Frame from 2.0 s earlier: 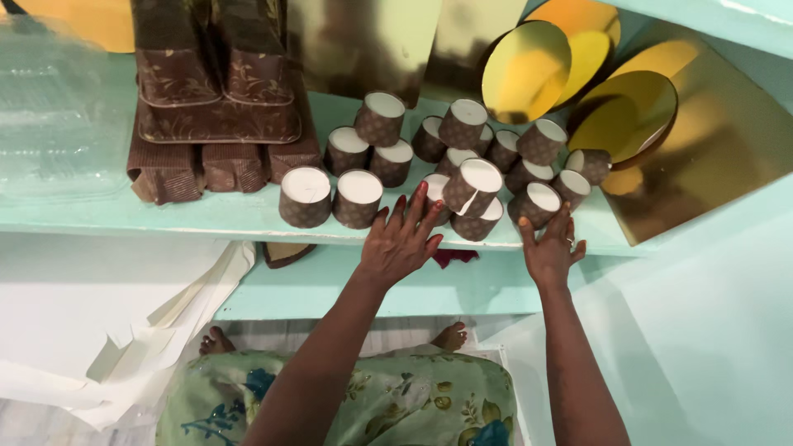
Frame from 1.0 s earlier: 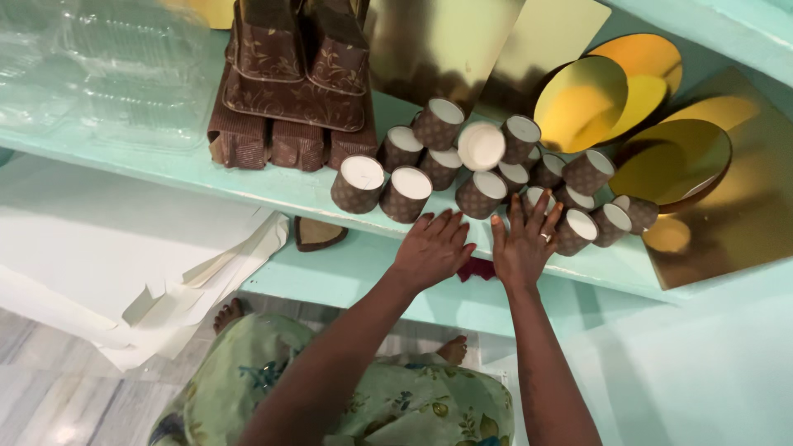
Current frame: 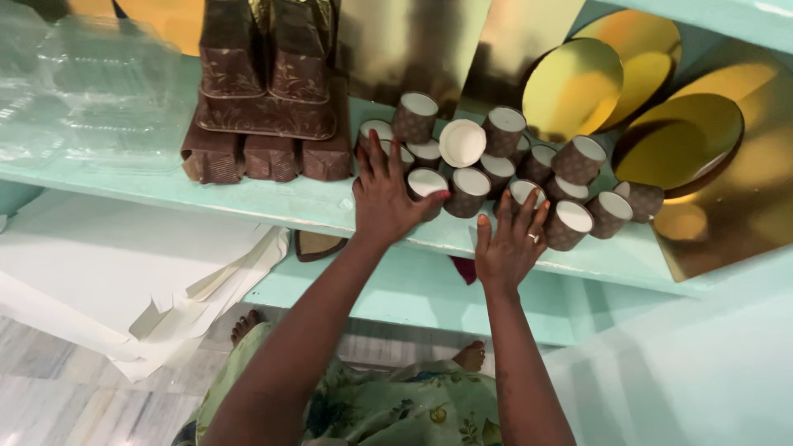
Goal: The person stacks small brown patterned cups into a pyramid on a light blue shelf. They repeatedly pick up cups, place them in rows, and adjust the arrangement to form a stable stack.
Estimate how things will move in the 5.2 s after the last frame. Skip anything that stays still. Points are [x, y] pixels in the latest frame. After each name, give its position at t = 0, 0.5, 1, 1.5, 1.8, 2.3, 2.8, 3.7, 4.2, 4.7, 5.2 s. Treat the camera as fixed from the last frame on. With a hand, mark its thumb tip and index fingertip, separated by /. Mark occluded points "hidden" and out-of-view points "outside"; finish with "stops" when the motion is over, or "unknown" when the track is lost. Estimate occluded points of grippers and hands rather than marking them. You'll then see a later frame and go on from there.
brown patterned paper cup: [392, 160] [401, 139] [397, 140] [430, 149] [443, 153] [471, 155] [495, 156] [497, 156] [488, 158] stops
brown patterned paper cup: [425, 191] [425, 181] [425, 181] [436, 193] [460, 210] [488, 207] [524, 204] [519, 214] stops
brown patterned paper cup: [374, 135] [377, 117] [386, 108] [427, 120] [432, 125] stops
brown patterned paper cup: [414, 118] [424, 103] [428, 104] [464, 113] [468, 112] [470, 99] stops
brown patterned paper cup: [466, 192] [466, 192] [466, 192] [472, 198] [485, 192] [497, 183] [522, 179] [518, 185] stops
brown patterned paper cup: [421, 154] [434, 139] [427, 142] [462, 153] [471, 151] [478, 134] stops
brown paper cup with split seam: [462, 142] [462, 142] [462, 142] [462, 142] [462, 142] [462, 142] [525, 138] [522, 146] stops
brown patterned paper cup: [522, 201] [523, 200] [518, 194] [521, 201] [523, 201] [529, 198] [551, 197] [555, 206] stops
brown patterned paper cup: [566, 225] [566, 225] [566, 225] [560, 228] [563, 232] [567, 231] [585, 227] [599, 227] [600, 222] [582, 222] [586, 230]
left hand: [446, 196]/[391, 136] [432, 131]/[384, 107] [401, 99]/[380, 92] [443, 127]/[428, 118] [462, 138]/[435, 127] [493, 151]/[462, 129] [520, 152]/[480, 137] [511, 165]/[474, 150] [474, 210]/[453, 180] [450, 215]/[429, 182] [438, 218]/[415, 184]
right hand: [482, 214]/[507, 192] [475, 219]/[505, 193] [474, 222]/[494, 197] [468, 225]/[493, 199] [464, 247]/[512, 211] [486, 238]/[519, 206] [537, 231]/[570, 207] [581, 225]/[635, 214] [589, 230]/[641, 218] [575, 236]/[621, 231] [560, 233]/[588, 233]

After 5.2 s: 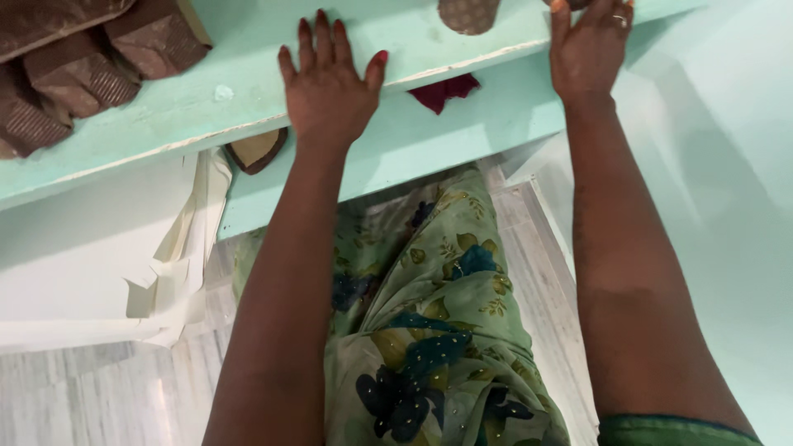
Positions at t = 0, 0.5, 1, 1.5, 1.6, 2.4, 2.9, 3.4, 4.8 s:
brown patterned paper cup: [468, 12] [468, 12] [488, 14] outside outside outside outside outside outside
left hand: [378, 57]/[332, 20] [350, 106]/[331, 70] [342, 137]/[340, 99] [343, 135]/[347, 101] [343, 133]/[345, 104] [334, 146]/[324, 110] outside outside [278, 48]/outside
right hand: [560, 8]/outside [597, 20]/outside [481, 12]/outside outside outside [400, 23]/outside [387, 42]/[394, 5] [394, 26]/[402, 5] [343, 51]/[372, 12]

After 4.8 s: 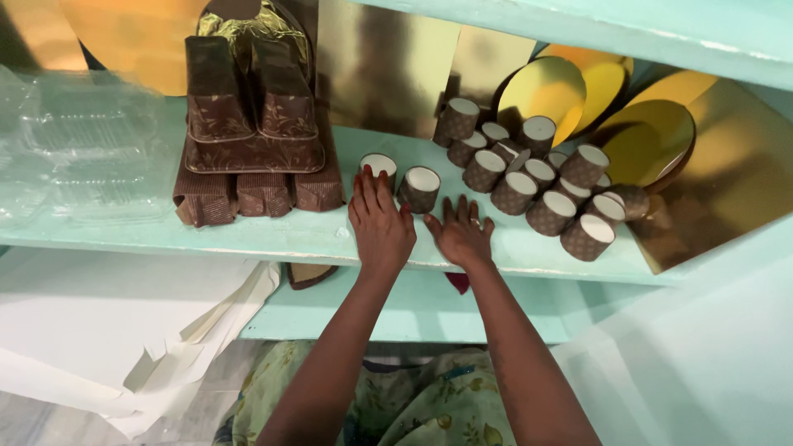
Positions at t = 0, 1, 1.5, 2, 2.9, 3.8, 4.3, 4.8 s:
brown patterned paper cup: [457, 120] [467, 122] [462, 120] [408, 158] [467, 218] [404, 137] [398, 151] [398, 151]
left hand: [402, 208]/[379, 175] [448, 259]/[431, 239] [447, 261]/[431, 241] [446, 261]/[431, 243] [445, 260]/[426, 220] [421, 150]/[393, 117] [435, 228]/[423, 191] [426, 254]/[419, 236]
right hand: [428, 217]/[447, 199] [470, 130]/[491, 111] [464, 118]/[484, 98] [439, 128]/[449, 114] [488, 220]/[489, 204] [450, 215]/[455, 202] [446, 215]/[451, 207] [497, 181]/[499, 163]

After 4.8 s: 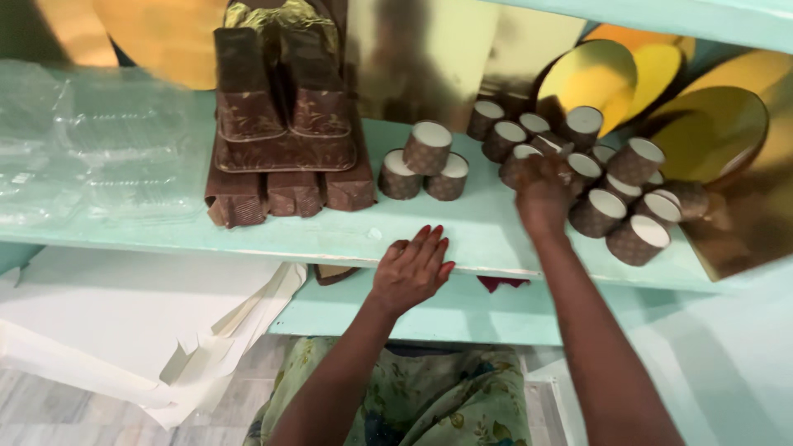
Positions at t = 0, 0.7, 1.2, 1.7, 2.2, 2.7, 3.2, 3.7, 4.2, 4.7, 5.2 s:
brown patterned paper cup: [520, 166] [506, 175] [481, 186] stops
brown patterned paper cup: [549, 193] [549, 193] [549, 193] [552, 196] [486, 150] [459, 151] stops
brown patterned paper cup: [503, 140] [503, 140] [503, 140] [503, 140] [503, 140] [503, 140] [503, 140] [534, 159] [518, 194] stops
brown patterned paper cup: [484, 120] [484, 120] [484, 120] [484, 120] [484, 120] [484, 120] [484, 120] [484, 120] [484, 120] [486, 119] [524, 118]
right hand: [523, 179]/[525, 160] [534, 180]/[531, 178] [531, 174]/[529, 163] [562, 195]/[568, 191] [525, 153]/[520, 148] [548, 137]/[544, 132] [525, 148]/[523, 142] [569, 162]/[566, 165] [552, 181]/[549, 180] [516, 138]/[505, 123] [561, 120]/[562, 121]

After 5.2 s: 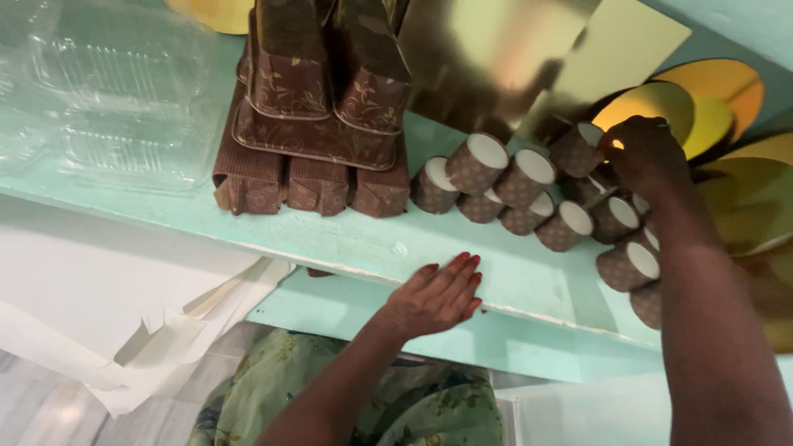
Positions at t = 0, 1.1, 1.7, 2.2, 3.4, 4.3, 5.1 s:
brown patterned paper cup: [577, 149] [556, 192] stops
brown paper cup with split seam: [591, 187] hidden [593, 175] [561, 212] [509, 197] [503, 134] [503, 134]
brown patterned paper cup: [574, 162] [574, 162] [574, 162] [574, 162] [574, 162] [574, 162] [542, 154]
left hand: [477, 296]/[471, 273] [474, 295]/[469, 272] [475, 292]/[469, 269] [460, 277]/[456, 257] [523, 223]/[502, 172] [472, 258]/[479, 222] [470, 255]/[457, 246]
right hand: [603, 155]/[603, 155] [593, 172]/[601, 171] [596, 161]/[611, 155] [580, 247]/[599, 226] [419, 388]/[417, 380] [487, 357]/[477, 353] [559, 159]/[560, 149]

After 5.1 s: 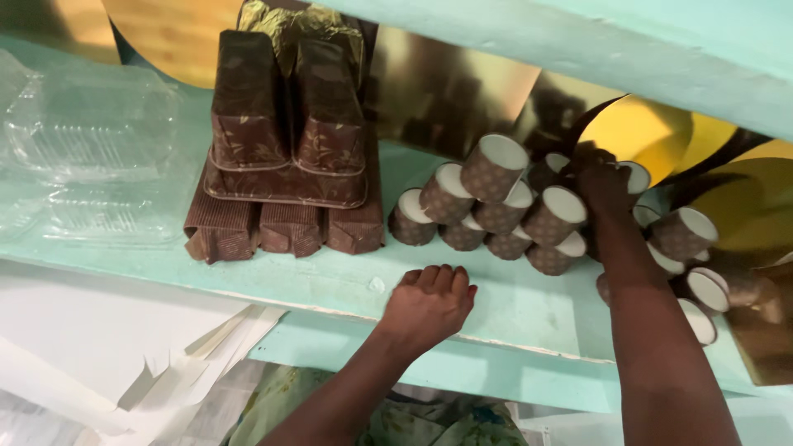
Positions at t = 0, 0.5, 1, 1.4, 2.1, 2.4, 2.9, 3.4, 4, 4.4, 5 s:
brown patterned paper cup: [551, 171] [602, 143] [548, 178] stops
brown patterned paper cup: [626, 289] [626, 289] [626, 289] [626, 289] [616, 279] [595, 265] stops
brown patterned paper cup: [611, 238] [611, 238] [611, 238] [611, 238] [611, 238] [611, 238] [611, 238] [613, 223] [612, 226] [597, 221] [597, 221]
left hand: [469, 289]/[455, 280] [461, 282]/[447, 282] [459, 277]/[446, 278] [456, 279]/[441, 280] [457, 273]/[439, 278] stops
right hand: [572, 174]/[573, 163] [632, 154]/[638, 150] [586, 173]/[580, 172] [654, 219]/[651, 215] [631, 278]/[634, 273] [614, 262]/[612, 260] [643, 232]/[644, 221] [640, 231]/[635, 228] [657, 227]/[645, 222] [645, 256]/[645, 243] [647, 280]/[669, 248]

